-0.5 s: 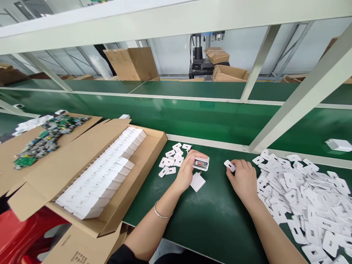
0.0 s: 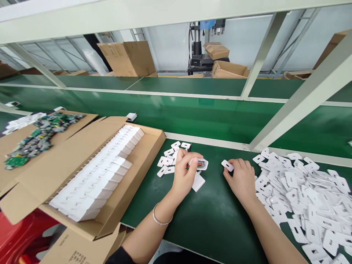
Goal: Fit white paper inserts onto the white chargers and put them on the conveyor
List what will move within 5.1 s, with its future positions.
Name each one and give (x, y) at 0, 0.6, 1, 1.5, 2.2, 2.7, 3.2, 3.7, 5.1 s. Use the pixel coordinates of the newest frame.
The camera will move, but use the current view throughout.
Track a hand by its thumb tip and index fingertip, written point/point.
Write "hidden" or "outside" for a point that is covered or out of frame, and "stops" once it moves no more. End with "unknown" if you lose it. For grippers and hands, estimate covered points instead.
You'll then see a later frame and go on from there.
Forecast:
white charger: (201, 164) (206, 168) (210, 173) (215, 175) (216, 175) (215, 174) (211, 163) (129, 152) hidden
white slotted insert: (227, 166) (220, 170) (222, 172) (216, 175) (216, 177) hidden hidden hidden hidden
white charger: (197, 182) (197, 182) (197, 182) (197, 182) (197, 182) (197, 182) (197, 182) (197, 182) (206, 167)
left hand: (196, 157)/(203, 158) (199, 156)/(209, 164) (204, 160)/(213, 170) unknown
right hand: (228, 167)/(228, 165) (220, 172)/(221, 165) (222, 175)/(223, 167) (216, 176)/(214, 166) (218, 174)/(214, 168) (215, 176)/(214, 166) (226, 166)/(233, 155) (223, 166)/(226, 160) (221, 167)/(219, 161)

